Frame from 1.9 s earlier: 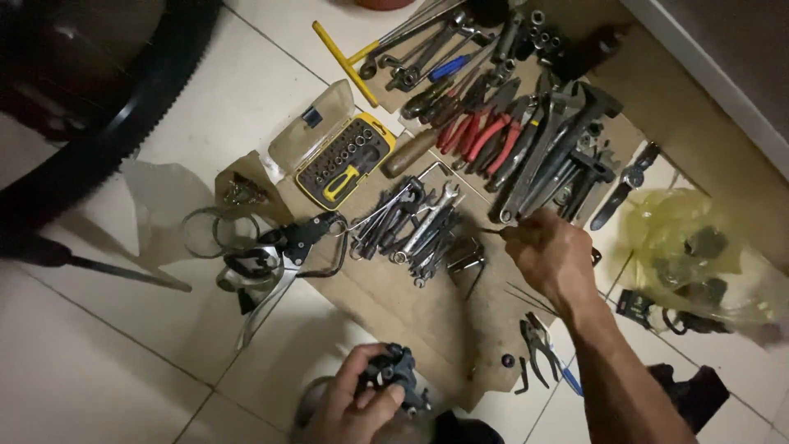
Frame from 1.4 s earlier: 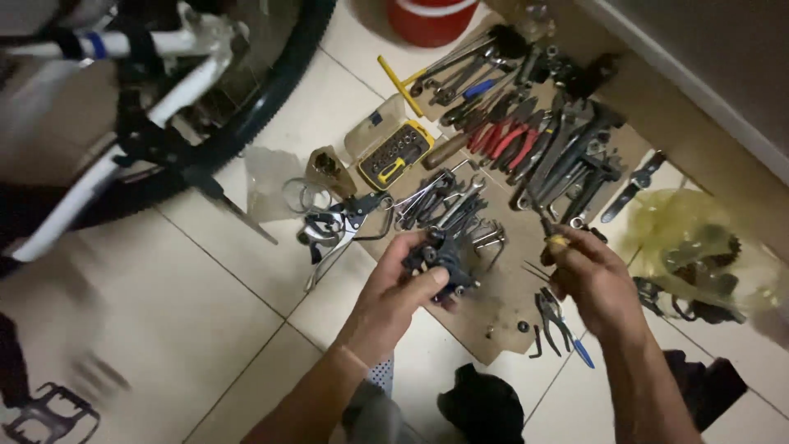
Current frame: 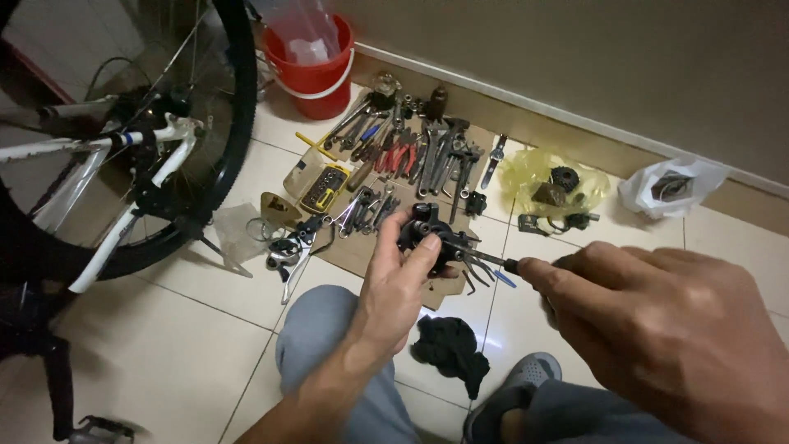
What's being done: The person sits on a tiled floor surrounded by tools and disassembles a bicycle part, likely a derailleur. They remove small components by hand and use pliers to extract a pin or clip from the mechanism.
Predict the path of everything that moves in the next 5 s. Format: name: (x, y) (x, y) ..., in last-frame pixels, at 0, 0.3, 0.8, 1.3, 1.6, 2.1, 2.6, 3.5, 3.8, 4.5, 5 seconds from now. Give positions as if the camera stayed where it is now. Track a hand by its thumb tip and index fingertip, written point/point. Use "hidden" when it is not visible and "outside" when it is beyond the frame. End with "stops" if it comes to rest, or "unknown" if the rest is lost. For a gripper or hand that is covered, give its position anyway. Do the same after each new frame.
black bicycle brake caliper: (432, 239) (438, 244) (440, 247) (363, 218) (326, 206) (365, 235) (373, 290) (378, 290) (380, 302) (376, 279) (365, 195)
yellow-handled screwdriver: (518, 268) (521, 271) (508, 267) (546, 234) (460, 161) (386, 146) (368, 141) (365, 139) (358, 139) stops
brown-handled screwdriver: hidden hidden hidden hidden hidden hidden hidden hidden hidden (387, 156) (450, 191)
left hand: (431, 243)/(429, 210) (440, 252)/(432, 218) (442, 256)/(433, 223) (357, 215)/(352, 185) (315, 202)/(319, 182) (357, 240)/(365, 223) (368, 280)/(368, 267) (381, 298)/(385, 280) (376, 295)/(383, 290) (377, 286)/(375, 272) (359, 198)/(362, 190)
right hand: (563, 297)/(537, 273) (547, 306)/(513, 265) (536, 320)/(515, 266) (586, 270)/(563, 227) (493, 202)/(487, 206) (402, 175)/(403, 180) (384, 154)/(391, 160) (376, 183)/(387, 166) (373, 183)/(385, 162) (386, 168)/(392, 167) (469, 199)/(455, 199)

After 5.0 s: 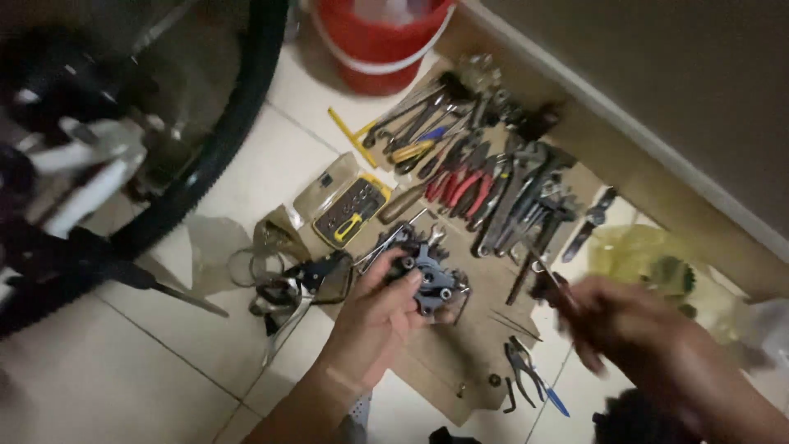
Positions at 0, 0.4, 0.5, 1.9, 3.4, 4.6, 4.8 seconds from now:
black bicycle brake caliper: (425, 274) (498, 337) (526, 360) outside outside outside outside
brown-handled screwdriver: (561, 292) (662, 438) outside outside outside hidden hidden
left hand: (415, 280)/(423, 258) (487, 340)/(497, 293) (519, 377)/(518, 303) outside/(556, 376) outside/(579, 418) outside/(563, 402) outside/(576, 417)
right hand: (593, 326)/(565, 308) outside outside outside outside (577, 372)/(557, 340) outside/(639, 406)

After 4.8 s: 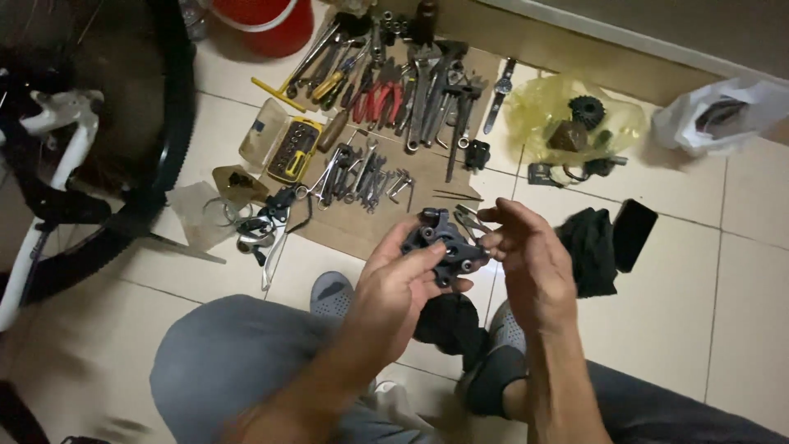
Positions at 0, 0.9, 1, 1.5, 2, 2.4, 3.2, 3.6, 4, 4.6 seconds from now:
black bicycle brake caliper: (445, 247) (450, 268) (450, 268) (446, 271) (446, 271) (444, 270) (438, 270) (439, 269) (431, 266) (433, 267)
left hand: (434, 250)/(442, 219) (447, 265)/(443, 237) (447, 267)/(442, 240) (444, 268)/(438, 244) (443, 269)/(438, 243) (444, 268)/(439, 245) (432, 269)/(429, 246) (437, 269)/(433, 245) (430, 266)/(421, 243) (432, 267)/(428, 240)
right hand: (534, 238)/(502, 204) (472, 276)/(472, 255) (471, 276)/(470, 258) (459, 281)/(459, 263) (459, 282)/(458, 265) (458, 282)/(456, 266) (451, 279)/(452, 262) (452, 278)/(453, 261) (450, 277)/(450, 261) (451, 276)/(452, 267)

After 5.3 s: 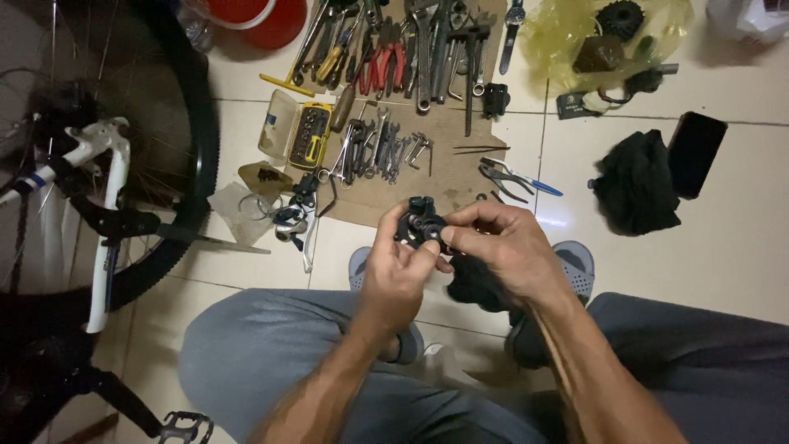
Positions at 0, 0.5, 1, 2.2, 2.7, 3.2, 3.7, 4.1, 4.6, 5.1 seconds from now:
small black caliper lever arm: (434, 231) (432, 234) (433, 236) (430, 240) (428, 233) (430, 228) (437, 226) (472, 195) (469, 249) hidden
left hand: (429, 246)/(415, 205) (428, 249)/(415, 208) (432, 250)/(419, 206) (427, 252)/(422, 215) (426, 246)/(414, 211) (422, 239)/(413, 207) (418, 231)/(417, 199) stops
right hand: (437, 239)/(439, 227) (442, 242)/(443, 232) (447, 245)/(446, 237) (446, 250)/(445, 243) (446, 245)/(447, 240) (445, 237)/(445, 229) (452, 228)/(447, 211) (481, 196)/(475, 187) (478, 246)/(479, 246) (475, 244)/(480, 244)

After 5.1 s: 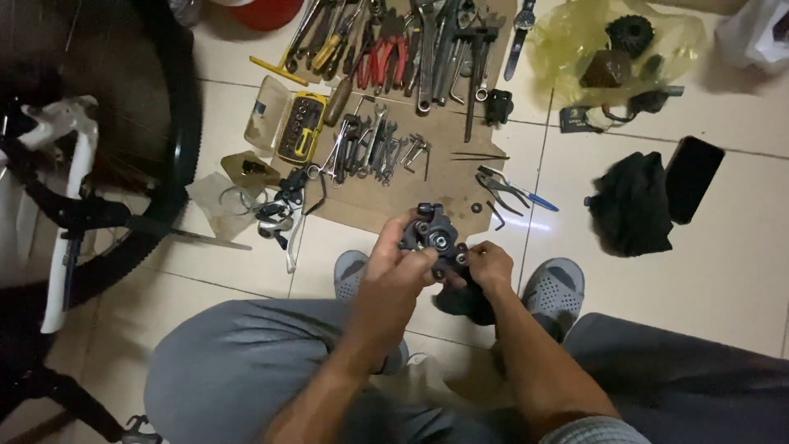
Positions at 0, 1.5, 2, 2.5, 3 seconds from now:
black bicycle brake caliper: (434, 239) (438, 228) (429, 226) (434, 216) (435, 221)
left hand: (430, 250)/(427, 212) (438, 239)/(435, 196) (427, 236)/(428, 196) (433, 226)/(435, 189) (435, 220)/(436, 188)
right hand: (471, 252)/(474, 252) (475, 248)/(475, 237) (474, 245)/(483, 240) (448, 225)/(453, 206) (442, 225)/(445, 225)

